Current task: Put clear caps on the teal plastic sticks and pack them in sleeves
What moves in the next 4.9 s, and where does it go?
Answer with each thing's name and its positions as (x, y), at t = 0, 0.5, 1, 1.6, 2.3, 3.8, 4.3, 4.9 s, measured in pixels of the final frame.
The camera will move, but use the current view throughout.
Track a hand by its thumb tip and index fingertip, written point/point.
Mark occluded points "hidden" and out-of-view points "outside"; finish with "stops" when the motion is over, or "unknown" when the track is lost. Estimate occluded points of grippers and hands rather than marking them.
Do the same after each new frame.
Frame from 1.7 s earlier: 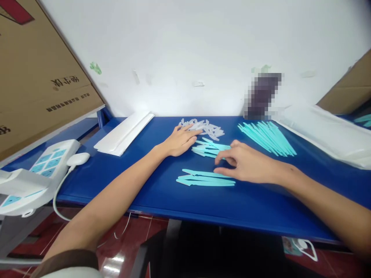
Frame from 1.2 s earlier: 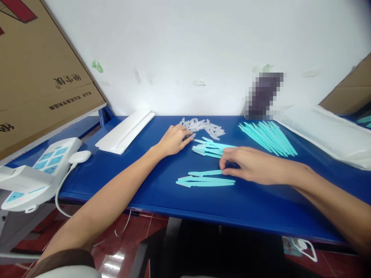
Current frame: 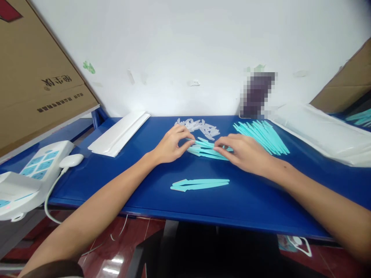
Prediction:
teal plastic stick: (213, 147) (211, 166) stops
teal plastic stick: (201, 186) (201, 186) (201, 186) (201, 186) (204, 170) (208, 134) (213, 145) hidden
teal plastic stick: (201, 181) (201, 181) (201, 181) (201, 181) (204, 168) (218, 128) (226, 123) (214, 132)
left hand: (195, 142)/(195, 143) (193, 144)/(196, 140) (186, 140)/(190, 135) (183, 139)/(185, 140) (186, 134)/(189, 131) (192, 137)/(191, 137) (196, 146)/(194, 147) (192, 141)/(191, 145)
right hand: (215, 148)/(215, 150) (215, 149)/(216, 147) (217, 149)/(217, 151) (215, 149)/(217, 147) (210, 175)/(220, 176) (220, 134)/(224, 140) (230, 129)/(231, 134) (212, 136)/(214, 141)

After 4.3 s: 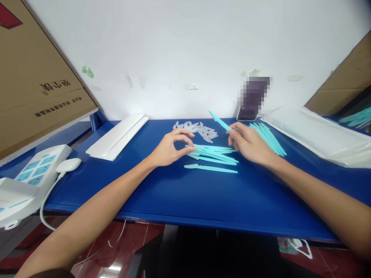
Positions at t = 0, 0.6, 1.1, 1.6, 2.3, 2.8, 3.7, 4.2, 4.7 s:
white paper sleeve: (118, 135) (118, 135) (118, 135) (118, 135) (118, 135) (118, 135) (119, 109) (151, 116) (161, 127)
bunch of capped teal sticks: (212, 154) (212, 154) (212, 154) (212, 154) (212, 154) (209, 159) (204, 161) (215, 135) (225, 125)
teal plastic stick: (225, 126) (213, 134) (207, 132) (211, 137) (210, 148) hidden hidden hidden hidden
clear plastic cap: hidden hidden (195, 138) (184, 132) hidden hidden hidden hidden hidden
left hand: (195, 149)/(193, 149) (191, 143)/(190, 147) (194, 137)/(190, 147) (183, 132)/(180, 143) (192, 148)/(192, 146) (168, 130)/(169, 131) (135, 114)/(114, 99) (145, 110)/(163, 114) (155, 117)/(175, 121)
right hand: (229, 131)/(229, 136) (211, 139)/(213, 143) (209, 138)/(207, 146) (216, 138)/(217, 148) (215, 145)/(221, 153) (211, 152)/(215, 150) (209, 170)/(213, 165) (199, 147)/(207, 143) (206, 132)/(210, 136)

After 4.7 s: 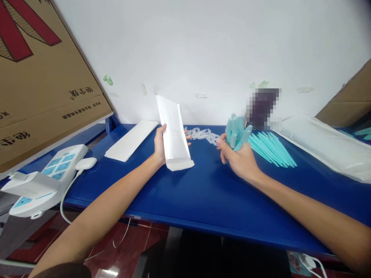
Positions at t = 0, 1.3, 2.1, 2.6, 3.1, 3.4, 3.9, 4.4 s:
white paper sleeve: (173, 133) (172, 129) (197, 124) (290, 88) (355, 115) (333, 142) stops
bunch of capped teal sticks: (237, 134) (212, 153) hidden hidden hidden hidden hidden hidden
left hand: (168, 123)/(185, 127) (177, 123)/(179, 126) (189, 133)/(206, 141) (201, 160)/(213, 164) (205, 158)/(213, 161) (205, 157)/(213, 161) (205, 157)/(213, 161) (191, 136)/(192, 140)
right hand: (217, 139)/(219, 143) (219, 156)/(222, 159) (218, 112)/(213, 119) (300, 10)/(303, 42) outside (344, 151)/(329, 138) (255, 145)/(264, 145) unknown

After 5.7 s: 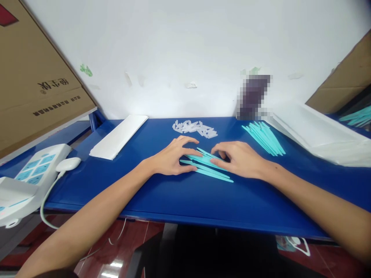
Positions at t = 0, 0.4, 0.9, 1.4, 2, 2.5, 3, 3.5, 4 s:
left hand: (197, 170)/(204, 157) (194, 157)/(199, 146) (187, 144)/(181, 150) (190, 153)/(196, 147) (193, 161)/(201, 152) (192, 156)/(196, 155) (192, 149)/(194, 148) (191, 153)/(193, 153) (194, 157)/(202, 147)
right hand: (211, 159)/(213, 157) (211, 158)/(215, 155) (210, 163)/(210, 152) (211, 157)/(211, 151) (213, 153)/(211, 150) (215, 151)/(216, 151) (211, 149)/(213, 151) (212, 153)/(212, 154) (216, 147)/(215, 147)

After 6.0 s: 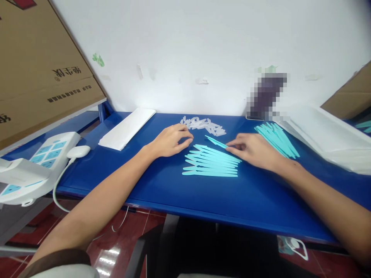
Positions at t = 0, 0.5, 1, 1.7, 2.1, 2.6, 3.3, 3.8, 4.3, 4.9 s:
left hand: (192, 140)/(193, 140) (190, 138)/(191, 138) (191, 171)/(174, 153) (196, 154)/(178, 151) (196, 145)/(181, 149) (195, 145)/(181, 150) (193, 143)/(184, 149) (188, 137)/(193, 129) (187, 131)/(191, 125) (187, 128)/(184, 129)
right hand: (225, 148)/(224, 147) (221, 144)/(220, 148) (219, 152)/(213, 144) (214, 159)/(205, 147) (214, 163)/(204, 154) (216, 158)/(207, 150) (218, 151)/(212, 145) (222, 150)/(226, 152) (225, 150)/(231, 155) (235, 152)/(243, 156)

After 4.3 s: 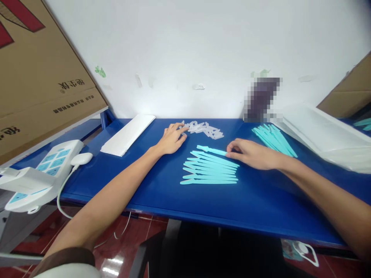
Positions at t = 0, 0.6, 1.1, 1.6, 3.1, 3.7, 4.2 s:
teal plastic stick: (219, 151) (225, 151) (221, 150) (224, 143) (223, 138) (223, 132) (221, 132)
teal plastic stick: (219, 154) (225, 153) (221, 151) (223, 146) (220, 140) (216, 141) (216, 139)
clear plastic cap: hidden (184, 134) (185, 137) (192, 140) (195, 136) stops
left hand: (186, 135)/(190, 129) (186, 133)/(184, 133) (185, 136)/(182, 138) (190, 140)/(188, 141) (195, 136)/(190, 134) stops
right hand: (223, 153)/(230, 158) (234, 154)/(243, 159) (230, 150)/(234, 155) (233, 147)/(233, 148) (228, 140)/(226, 140) (227, 137)/(228, 137) (229, 135)/(235, 139)

